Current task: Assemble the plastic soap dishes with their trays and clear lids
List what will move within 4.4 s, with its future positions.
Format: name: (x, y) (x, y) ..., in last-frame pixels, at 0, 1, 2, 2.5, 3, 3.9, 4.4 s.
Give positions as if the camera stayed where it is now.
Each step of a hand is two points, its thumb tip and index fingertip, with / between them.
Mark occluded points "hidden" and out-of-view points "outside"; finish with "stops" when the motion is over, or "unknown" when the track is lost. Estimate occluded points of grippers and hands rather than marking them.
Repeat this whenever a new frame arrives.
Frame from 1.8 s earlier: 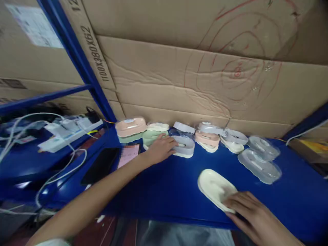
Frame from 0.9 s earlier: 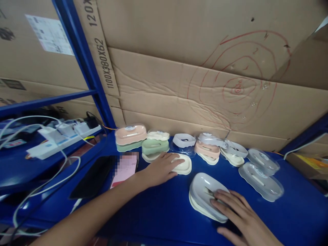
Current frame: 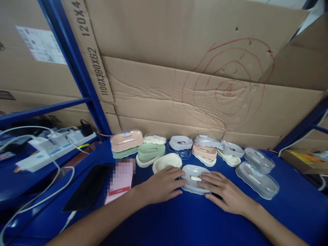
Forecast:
large gray slotted tray: (196, 179) (194, 187) (196, 199) (241, 219) (295, 196) (285, 200) (285, 200)
large clear lid: hidden (198, 173) (197, 192) (240, 212) (293, 192) (288, 194) (288, 194)
large cream soap dish base: (167, 163) (167, 163) (167, 163) (171, 170) (181, 181) (182, 179) (183, 187)
large gray slotted tray: (181, 142) (181, 142) (181, 142) (181, 142) (181, 142) (181, 148) (183, 174)
left hand: (182, 193)/(187, 186) (183, 191)/(185, 180) (186, 199)/(191, 190) (173, 171)/(169, 168) (179, 189)/(178, 184) (177, 191)/(181, 174) (178, 188)/(180, 176)
right hand: (208, 196)/(198, 186) (213, 178)/(203, 168) (205, 218)/(200, 195) outside/(250, 218) (290, 202)/(302, 182) (183, 153)/(182, 150) (191, 187)/(183, 178)

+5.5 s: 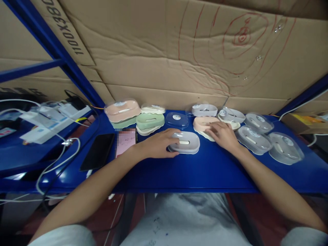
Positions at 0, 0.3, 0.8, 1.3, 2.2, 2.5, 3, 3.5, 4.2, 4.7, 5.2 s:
large gray slotted tray: (184, 143) (184, 142) (184, 141) (185, 143) (268, 120) (271, 128) (274, 130) stops
large clear lid: (205, 108) (203, 107) (184, 137) (185, 139) (270, 116) (272, 125) (275, 126) stops
pink slotted tray: (206, 124) (206, 125) (206, 125) (206, 125) (206, 125) (206, 125) (205, 126) (202, 134) (193, 140) (187, 143) (188, 147)
small cream soap dish base: (207, 135) (212, 135) (212, 135) (212, 135) (212, 135) (212, 135) (207, 137) (197, 143) (189, 150) (186, 152) (187, 159)
small clear lid: (177, 120) (177, 120) (177, 120) (177, 120) (177, 120) (177, 120) (177, 120) (177, 120) (177, 120) (177, 120) (198, 130)
left hand: (176, 153)/(178, 147) (177, 152)/(178, 148) (181, 152)/(182, 122) (182, 154)/(183, 129) (184, 153)/(191, 133) (184, 153)/(191, 141) (183, 153)/(188, 146) (178, 145)/(184, 133) (182, 152)/(188, 142) (179, 152)/(180, 146) (178, 154)/(179, 150)
right hand: (208, 130)/(207, 126) (201, 113)/(200, 102) (195, 147)/(191, 131) (192, 149)/(187, 135) (266, 124)/(279, 113) (269, 134)/(283, 123) (213, 136)/(211, 122) (196, 146)/(198, 133) (196, 156)/(190, 143) (193, 147)/(183, 142) (200, 139)/(196, 129)

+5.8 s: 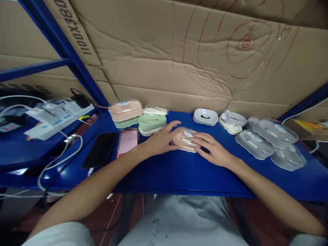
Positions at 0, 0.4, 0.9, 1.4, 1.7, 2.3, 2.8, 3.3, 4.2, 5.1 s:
pink slotted tray: (187, 141) (185, 141) (186, 141) (186, 141) (186, 140) (187, 139) (182, 131) (180, 121) stops
small clear lid: (187, 137) (186, 138) (186, 138) (186, 138) (186, 136) (187, 136) (182, 128) (180, 117) stops
green slotted tray: (152, 122) (152, 122) (152, 122) (152, 122) (152, 122) (152, 122) (152, 122) (153, 121) (182, 144) (186, 143)
small cream soap dish base: (150, 132) (150, 132) (150, 132) (150, 132) (150, 132) (150, 132) (150, 132) (154, 132) (161, 132) (183, 155)
small gray slotted tray: (206, 117) (206, 117) (206, 117) (206, 117) (206, 117) (206, 117) (206, 117) (207, 127) (207, 131) (206, 138)
left hand: (180, 147)/(186, 130) (180, 148)/(183, 134) (180, 148)/(180, 136) (180, 149)/(179, 136) (180, 147)/(179, 135) (180, 145)/(183, 134) (175, 135)/(178, 126) (159, 129)/(160, 124) (170, 134)/(168, 130) (180, 157)/(189, 136)
right hand: (197, 149)/(189, 139) (196, 151)/(187, 140) (197, 150)/(188, 141) (197, 150)/(188, 142) (196, 150)/(188, 139) (196, 150)/(191, 136) (197, 141)/(196, 125) (206, 135)/(205, 129) (207, 139)/(204, 134) (195, 155)/(190, 148)

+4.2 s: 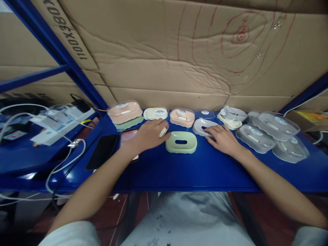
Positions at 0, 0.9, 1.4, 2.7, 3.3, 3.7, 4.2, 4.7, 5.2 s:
small cream soap dish base: (160, 131) (181, 153) (183, 157) (184, 157) (184, 155) (184, 155) (185, 153) hidden hidden
small clear lid: (205, 115) (205, 115) (205, 115) (204, 116) (204, 118) (204, 119) (204, 127) (185, 139) (186, 141)
small gray slotted tray: (206, 128) (204, 135) (204, 135) (204, 135) (204, 135) (204, 135) (204, 135) (204, 135) (211, 131)
left hand: (169, 133)/(167, 129) (180, 155)/(188, 134) (178, 164)/(187, 137) (180, 160)/(185, 133) (181, 158)/(185, 131) (181, 160)/(184, 128) (182, 159)/(182, 122) (182, 158)/(186, 129) (183, 158)/(186, 130)
right hand: (206, 136)/(204, 131) (195, 153)/(189, 146) (191, 159)/(181, 152) (206, 120)/(206, 113) (203, 120)/(205, 117) (205, 125)/(202, 115) (205, 134)/(200, 121) (191, 154)/(182, 137) (212, 139)/(204, 132)

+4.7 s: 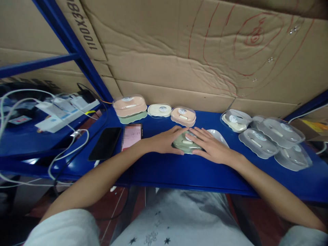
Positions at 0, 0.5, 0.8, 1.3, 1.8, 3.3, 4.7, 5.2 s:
green slotted tray: (187, 142) (189, 144) (192, 139) (209, 119) stops
small clear lid: (189, 138) (190, 140) (192, 135) (210, 115) stops
small gray slotted tray: (218, 139) (216, 132) (225, 147) (221, 154) (220, 150) (210, 139) (184, 114) (188, 141)
small cream soap dish base: (235, 124) (235, 124) (235, 124) (235, 124) (235, 124) (235, 119) (198, 135) (188, 154)
small clear lid: (233, 120) (233, 120) (233, 120) (233, 120) (233, 120) (233, 114) (201, 130) (200, 130)
left hand: (184, 156)/(190, 128) (185, 156)/(190, 129) (184, 146)/(189, 137) (199, 125)/(204, 112) (195, 123)/(195, 112) (194, 153)/(205, 143) (174, 119)/(172, 119) (185, 149)/(182, 149)
right hand: (193, 153)/(185, 135) (215, 140)/(207, 132) (222, 159)/(219, 151) (219, 171)/(217, 163) (215, 165)/(213, 158) (230, 119)/(237, 111) (204, 148)/(196, 141) (207, 139)/(200, 133)

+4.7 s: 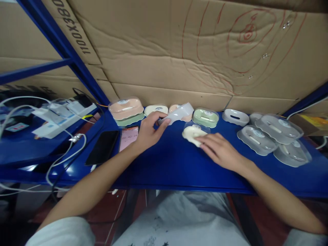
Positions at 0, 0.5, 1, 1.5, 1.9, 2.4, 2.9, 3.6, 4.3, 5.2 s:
small gray slotted tray: (178, 114) (184, 142) (183, 146) (185, 144) (180, 141) (185, 141) (185, 141) (187, 134) (200, 109) (200, 109)
small cream soap dish base: (195, 135) (185, 155) (184, 157) hidden hidden hidden hidden hidden hidden hidden
small clear lid: (197, 130) (197, 129) (197, 129) (198, 129) (199, 129) (185, 136) (185, 137) (187, 130) (200, 105) (200, 105)
cream base with clear lid: (156, 110) (156, 110) (156, 110) (156, 110) (156, 110) (156, 110) (156, 110) (156, 110) (158, 116) (175, 137)
small gray slotted tray: (236, 118) (236, 118) (236, 118) (236, 118) (236, 118) (236, 118) (236, 118) (236, 118) (239, 119) (210, 130)
left hand: (169, 120)/(168, 120) (182, 150)/(179, 149) (180, 159)/(181, 152) (180, 154)/(181, 150) (173, 149)/(176, 144) (182, 154)/(184, 123) (182, 153)/(185, 128) (172, 131)/(175, 118) (162, 126)/(159, 111) (169, 145)/(177, 133)
right hand: (201, 148)/(193, 141) (204, 139)/(198, 133) (190, 161)/(183, 151) (195, 146)/(187, 137) (199, 139)/(196, 128) (193, 148)/(184, 139) (194, 150)/(186, 140) (195, 144)/(189, 131) (218, 110)/(219, 100) (206, 136)/(208, 129)

